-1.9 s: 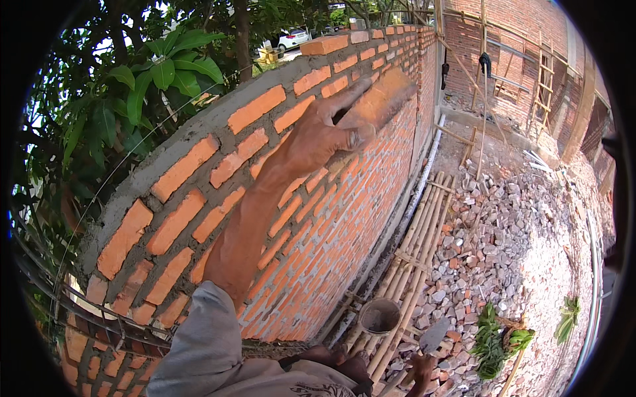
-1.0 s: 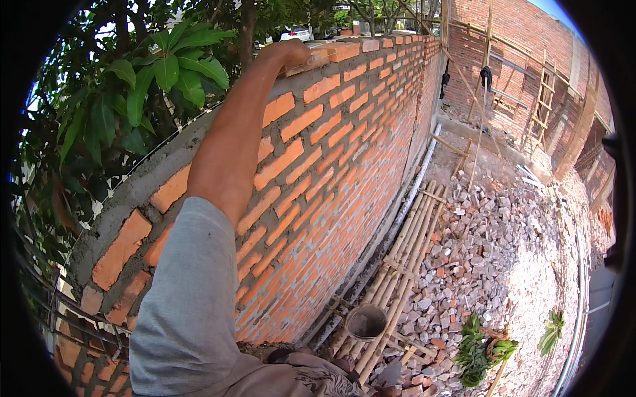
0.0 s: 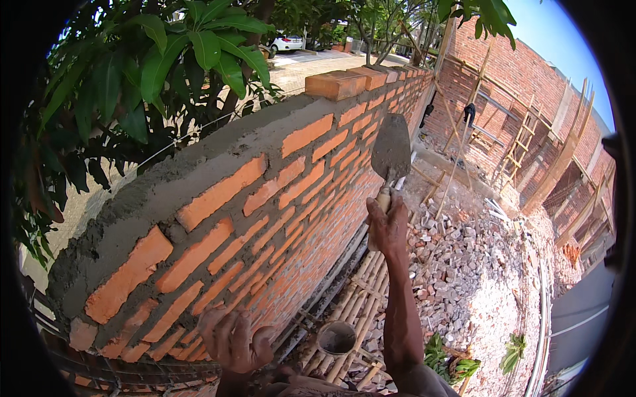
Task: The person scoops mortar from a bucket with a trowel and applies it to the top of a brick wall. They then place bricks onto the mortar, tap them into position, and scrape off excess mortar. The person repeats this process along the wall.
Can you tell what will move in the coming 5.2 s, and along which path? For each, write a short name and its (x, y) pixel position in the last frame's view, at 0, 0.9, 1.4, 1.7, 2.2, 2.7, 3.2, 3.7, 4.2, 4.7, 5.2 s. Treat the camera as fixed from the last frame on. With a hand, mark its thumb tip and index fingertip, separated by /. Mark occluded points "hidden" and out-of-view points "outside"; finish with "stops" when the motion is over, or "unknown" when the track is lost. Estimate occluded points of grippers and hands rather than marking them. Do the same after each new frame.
steel trowel with wooden handle: (391, 159) (372, 128) (390, 129) (395, 110) (385, 113) (380, 26) (403, 114) (375, 117) (366, 12) (435, 24) hidden
left hand: (269, 328)/(248, 315) (217, 333)/(205, 323) (217, 329)/(206, 322) (220, 331)/(208, 324) (222, 335)/(209, 328) (218, 335)/(205, 327) (218, 336)/(205, 323) (218, 335)/(207, 325) (219, 335)/(205, 324) (218, 336)/(203, 322) (229, 318)/(215, 313)
right hand: (371, 201)/(375, 208) (348, 171)/(356, 175) (367, 161)/(372, 166) (380, 133)/(384, 143) (370, 139)/(377, 145) (370, 88)/(376, 75) (371, 140)/(376, 146) (366, 150)/(372, 160) (361, 23)/(360, 26) (395, 43)/(393, 46) (345, 284)/(343, 290)

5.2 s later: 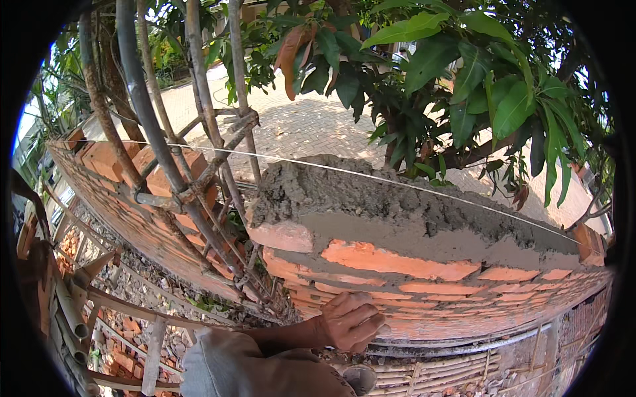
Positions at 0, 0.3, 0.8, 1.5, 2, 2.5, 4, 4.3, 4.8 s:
steel trowel with wooden handle: hidden hidden hidden outside (547, 338) (579, 300) (610, 250) (608, 278) (584, 329)
left hand: (381, 328)/(383, 318) (352, 357)/(316, 343) (125, 218)/(126, 128) (587, 312)/(586, 291) (595, 231)/(593, 230) (594, 233)/(595, 235) outside/(536, 386) (565, 327)/(552, 255) (487, 389)/(507, 365)
right hand: (427, 370)/(420, 372) (370, 337)/(368, 340) (363, 343)/(364, 344) outside (510, 360)/(518, 355) (540, 311)/(544, 313) unknown

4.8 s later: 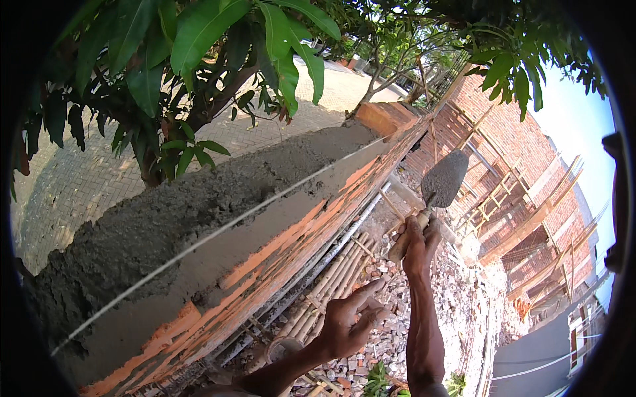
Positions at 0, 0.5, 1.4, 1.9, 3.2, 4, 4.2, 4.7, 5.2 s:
steel trowel with wooden handle: (440, 187) (401, 170) (374, 208) (402, 267) (422, 154) (376, 197) (434, 213) (390, 172) (416, 229)
left hand: (380, 311)/(377, 278) (283, 346)/(281, 342) (261, 350)/(253, 344) (254, 354)/(246, 347) (235, 347)/(227, 344) (244, 348)/(236, 339) (240, 350)/(231, 340) (234, 353)/(224, 347) (233, 353)/(223, 345)
right hand: (413, 216)/(415, 219) (376, 218)/(380, 219) (357, 267)/(358, 261) (387, 309)/(392, 311) (387, 180)/(388, 187) (345, 246)/(345, 246) (378, 223)/(380, 224) (369, 194)/(372, 198) (362, 225)/(360, 227)

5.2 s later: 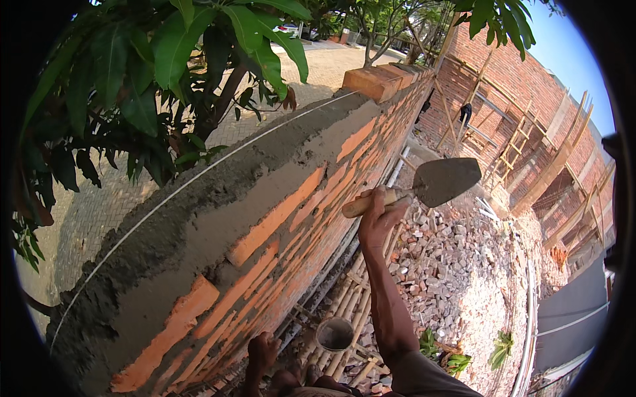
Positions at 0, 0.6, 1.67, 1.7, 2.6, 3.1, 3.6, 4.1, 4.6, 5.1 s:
steel trowel with wooden handle: (433, 186) (412, 157) (472, 171) (470, 160) (488, 58) outside (458, 17) (394, 311) outside outside
left hand: (279, 341)/(269, 336) (276, 338)/(266, 333) (331, 303)/(327, 284) (340, 294)/(336, 274) (395, 128)/(385, 97) (398, 131)/(386, 97) (394, 127)/(384, 100) (329, 316)/(327, 301) (251, 375)/(250, 369) (250, 356)/(245, 356)
right hand: (379, 191)/(378, 193) (380, 187)/(383, 192) (447, 212)/(448, 222) (445, 203)/(445, 212) (449, 88)/(448, 87) (397, 27)/(394, 26) (423, 44)/(422, 46) (384, 330)/(385, 336) outside outside

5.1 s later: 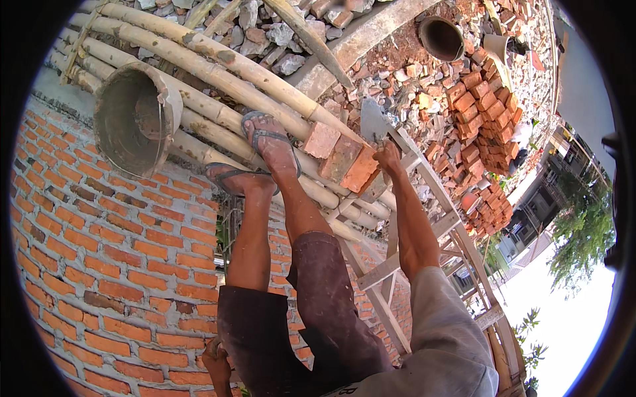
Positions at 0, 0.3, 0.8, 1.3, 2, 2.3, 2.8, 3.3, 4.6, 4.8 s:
steel trowel with wooden handle: (375, 126) (373, 135) (427, 203) hidden hidden (53, 298) (102, 305) hidden hidden hidden
bright orange brick: (361, 170) (360, 174) (368, 240) hidden hidden hidden hidden hidden hidden hidden
left hand: (221, 344)/(223, 340) (207, 333)/(207, 329) (213, 376)/(201, 335) unknown
right hand: (374, 157)/(380, 152) (370, 171)/(381, 160) (408, 236)/(393, 220) unknown

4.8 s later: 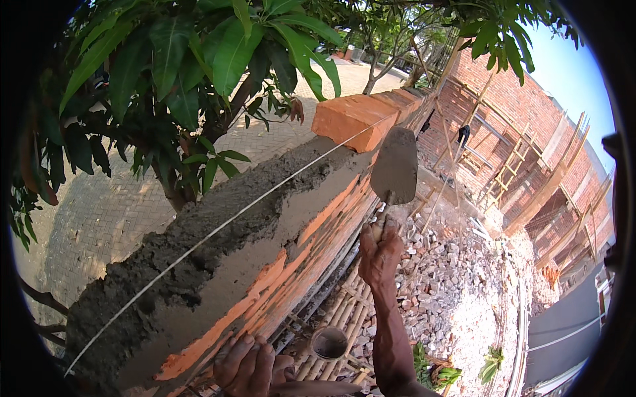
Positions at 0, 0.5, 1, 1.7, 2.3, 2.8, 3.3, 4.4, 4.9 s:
steel trowel with wooden handle: (393, 177) (510, 37) (394, 72) (386, 174) (370, 269) (376, 387) outside outside outside
left hand: (283, 363)/(263, 345) (281, 363)/(265, 346) (275, 359)/(264, 343) (268, 351)/(256, 340) (327, 378)/(315, 366) (267, 384)/(264, 374) (229, 352)/(228, 350) (253, 356)/(245, 354) (308, 378)/(303, 369)
right hand: (370, 225)/(377, 225) (462, 44)/(448, 33) (429, 31)/(420, 31) (354, 213)/(356, 220) (356, 327)/(355, 321) outside outside outside outside

